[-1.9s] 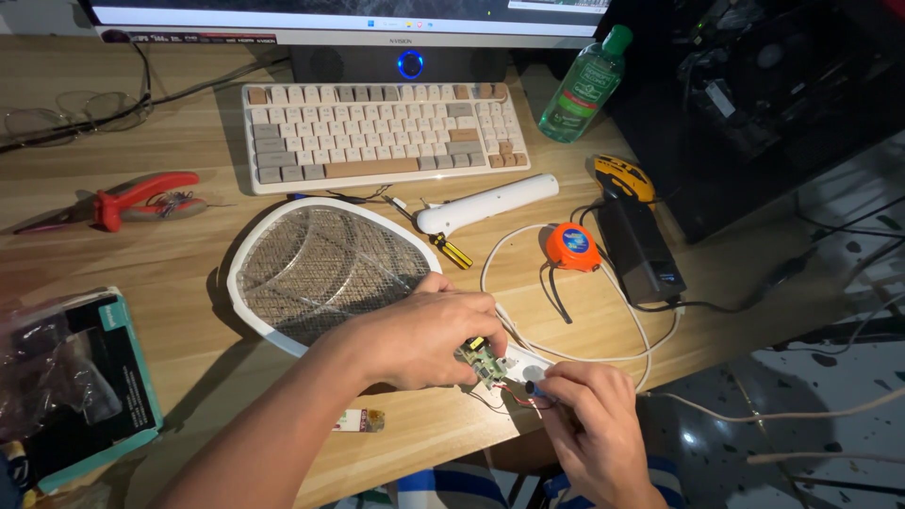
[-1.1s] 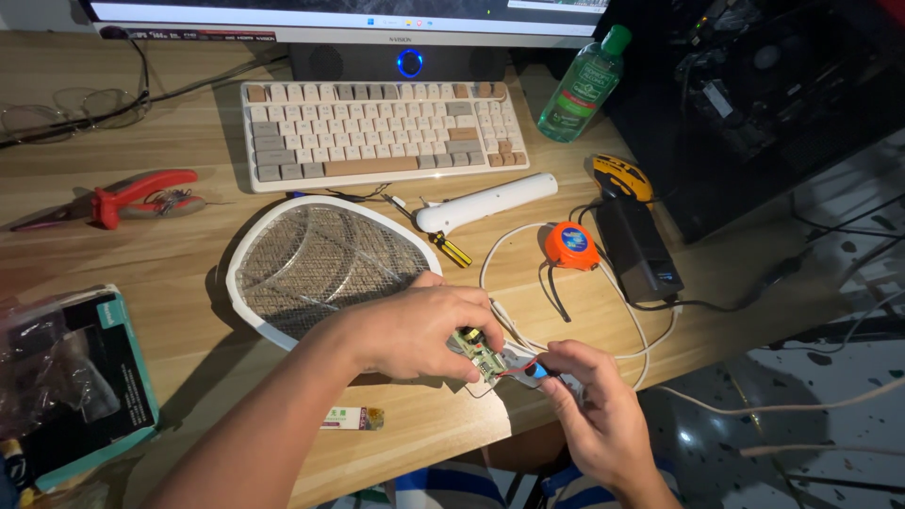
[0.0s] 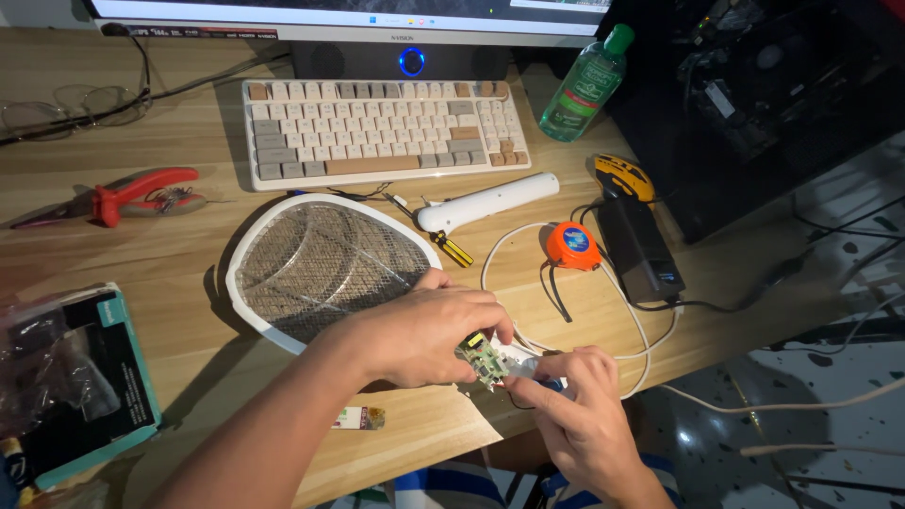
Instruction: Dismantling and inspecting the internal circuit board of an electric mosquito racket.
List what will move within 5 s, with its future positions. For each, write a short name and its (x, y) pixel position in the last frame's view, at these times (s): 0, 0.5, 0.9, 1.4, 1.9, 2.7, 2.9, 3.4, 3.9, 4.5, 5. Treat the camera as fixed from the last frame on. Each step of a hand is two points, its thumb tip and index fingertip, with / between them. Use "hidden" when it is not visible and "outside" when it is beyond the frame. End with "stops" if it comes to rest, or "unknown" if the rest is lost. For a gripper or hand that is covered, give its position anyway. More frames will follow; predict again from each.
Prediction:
left hand: (468, 384)/(501, 345) (469, 384)/(505, 339) (468, 382)/(507, 341) (467, 378)/(507, 342) (468, 377)/(505, 338) (468, 378)/(507, 341) (471, 381)/(508, 339) (468, 386)/(511, 337) (467, 387)/(510, 335) (463, 380)/(511, 325) (469, 389)/(513, 312)
right hand: (537, 406)/(513, 385) (533, 406)/(507, 387) (534, 402)/(500, 384) (534, 404)/(497, 385) (536, 404)/(506, 381) (535, 402)/(486, 377) (537, 406)/(492, 377) (522, 392)/(515, 363) (510, 388)/(507, 358) (506, 386)/(492, 354) (506, 385)/(504, 352)

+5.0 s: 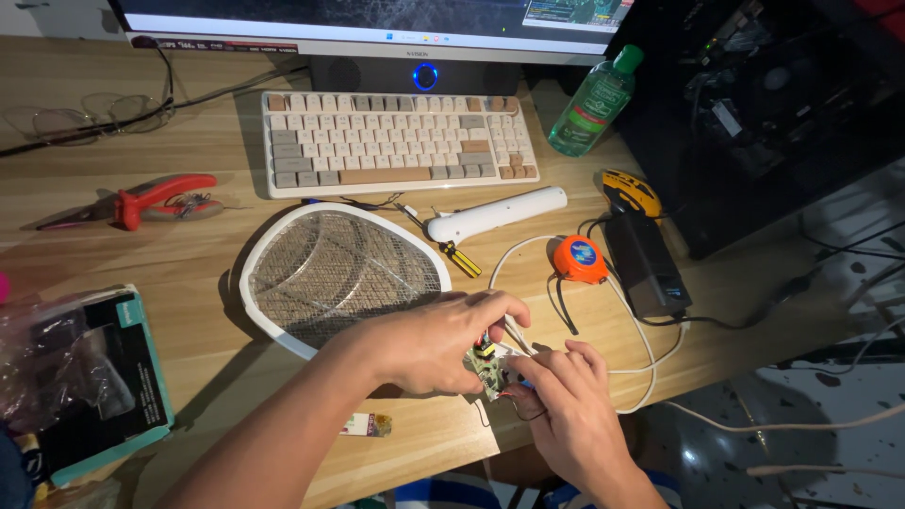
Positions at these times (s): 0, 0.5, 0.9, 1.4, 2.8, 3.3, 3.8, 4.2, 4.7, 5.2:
left hand: (476, 396)/(521, 321) (475, 394)/(521, 320) (478, 405)/(526, 330) (479, 406)/(527, 330) (477, 403)/(528, 328) (477, 403)/(532, 323) (471, 393)/(530, 319) (468, 390)/(526, 321) (465, 383)/(527, 321) (465, 377)/(525, 325)
right hand: (513, 394)/(511, 360) (516, 397)/(509, 362) (506, 396)/(506, 366) (508, 398)/(510, 374) (512, 397)/(506, 367) (505, 398)/(508, 371) (510, 405)/(520, 376) (522, 390)/(528, 361) (506, 409)/(513, 362) (495, 405)/(515, 361)

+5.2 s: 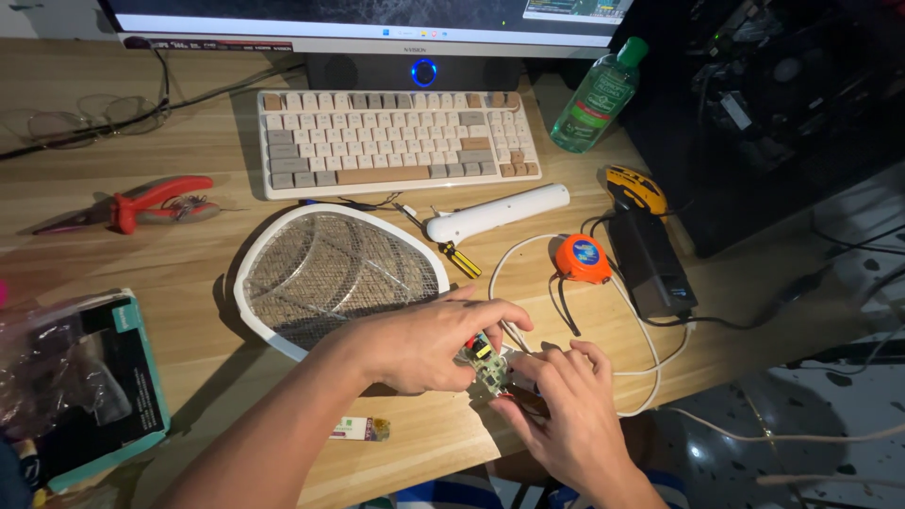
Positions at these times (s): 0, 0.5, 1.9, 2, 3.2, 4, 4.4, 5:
small green circuit board: (486, 363) (486, 364) (505, 335) stops
left hand: (464, 378)/(525, 325) (475, 382)/(523, 323) (502, 337)/(506, 324) (503, 335)/(507, 322) (499, 333)/(501, 324) stops
right hand: (495, 406)/(515, 362) (495, 408)/(512, 360) (538, 354)/(535, 351) (540, 348)/(533, 348) (542, 335)/(526, 340) (554, 378)/(541, 343) (547, 383)/(542, 344) (534, 415)/(536, 357)

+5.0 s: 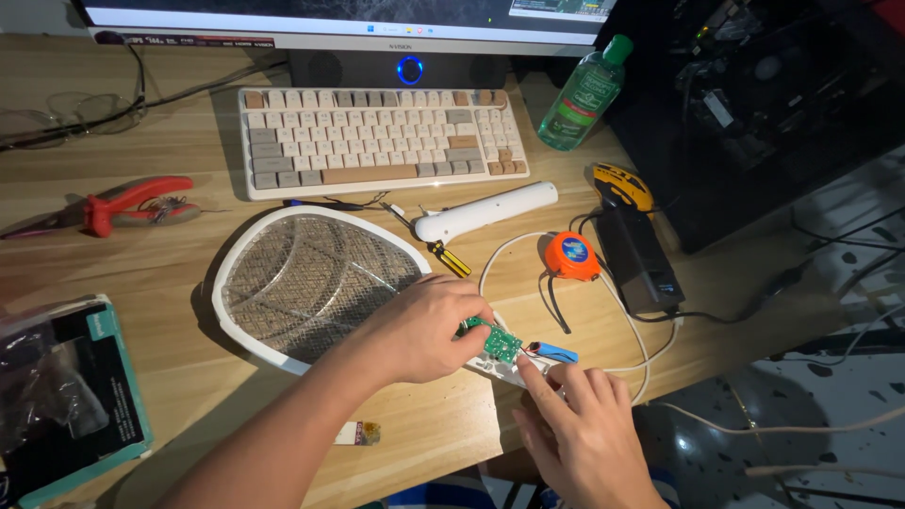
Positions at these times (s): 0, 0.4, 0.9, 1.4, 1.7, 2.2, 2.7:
right hand: (522, 417)/(522, 359) (519, 416)/(522, 353) (519, 412)/(523, 349) (525, 350)/(524, 348) stops

